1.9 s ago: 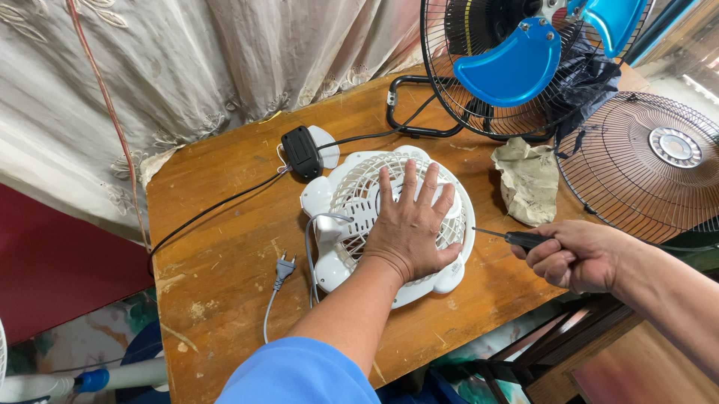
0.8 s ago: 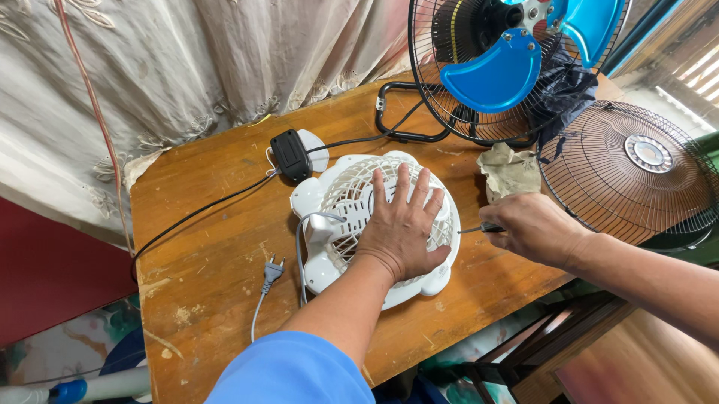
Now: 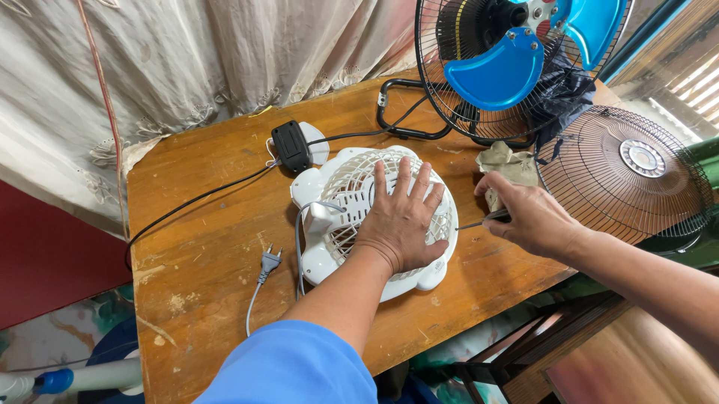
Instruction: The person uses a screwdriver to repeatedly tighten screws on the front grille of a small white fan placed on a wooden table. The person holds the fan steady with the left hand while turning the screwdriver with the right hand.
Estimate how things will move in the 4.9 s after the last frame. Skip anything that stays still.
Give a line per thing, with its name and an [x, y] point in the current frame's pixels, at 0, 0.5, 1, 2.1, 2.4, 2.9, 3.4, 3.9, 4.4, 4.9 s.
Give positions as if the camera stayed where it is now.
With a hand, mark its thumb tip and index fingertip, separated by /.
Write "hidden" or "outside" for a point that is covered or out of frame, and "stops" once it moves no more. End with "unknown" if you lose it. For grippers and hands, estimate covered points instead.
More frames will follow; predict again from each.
black-handled screwdriver: [495, 217] [492, 224] [493, 213] [490, 223] [494, 232] [486, 227] [491, 220] [488, 225] [493, 221] [491, 220]
right hand: [483, 225]/[479, 191] [482, 209]/[502, 214] [483, 220]/[493, 202] [494, 227]/[489, 204] [481, 222]/[511, 242] [489, 230]/[492, 220] [487, 213]/[482, 198] [479, 208]/[509, 228] [478, 217]/[503, 236] [471, 210]/[510, 223]

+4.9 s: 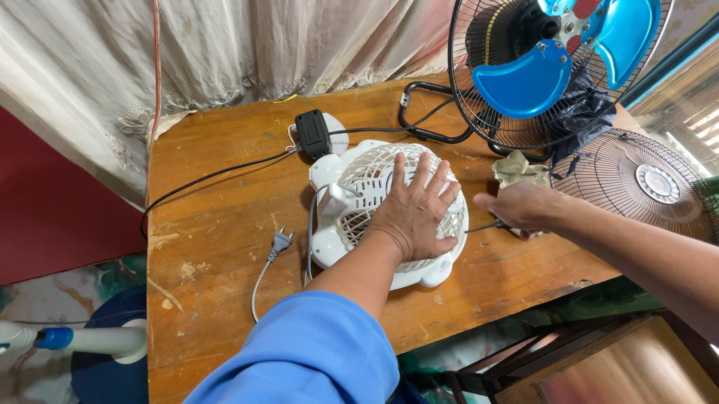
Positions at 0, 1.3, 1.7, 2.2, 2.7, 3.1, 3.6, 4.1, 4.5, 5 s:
black-handled screwdriver: [501, 223] [500, 216] [500, 223] [500, 221] [528, 210] [510, 216] [500, 210] [501, 194] [493, 184] [483, 174]
right hand: [482, 212]/[520, 229] [491, 230]/[488, 191] [493, 203]/[510, 185] [490, 220]/[501, 184] [529, 214]/[540, 217] [515, 208]/[514, 221] [504, 202]/[506, 217] [499, 187]/[505, 197] [489, 181]/[500, 186] [482, 188]/[475, 165]

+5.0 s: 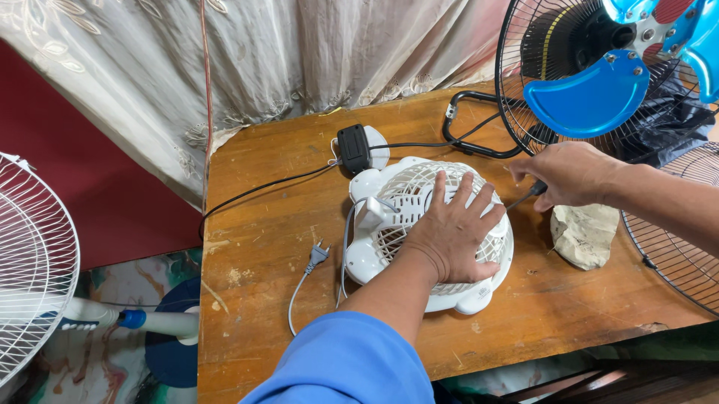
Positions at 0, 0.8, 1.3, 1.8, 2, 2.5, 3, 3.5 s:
black-handled screwdriver: [537, 189] [546, 196] [550, 197] [547, 201] [537, 189] [537, 187] [542, 189] [542, 198]
right hand: [534, 204]/[527, 178] [535, 218]/[508, 172] [555, 209]/[522, 171] [539, 199]/[540, 164] [523, 204]/[523, 158] [531, 201]/[521, 171] [534, 189]/[536, 155] [537, 182]/[564, 168]

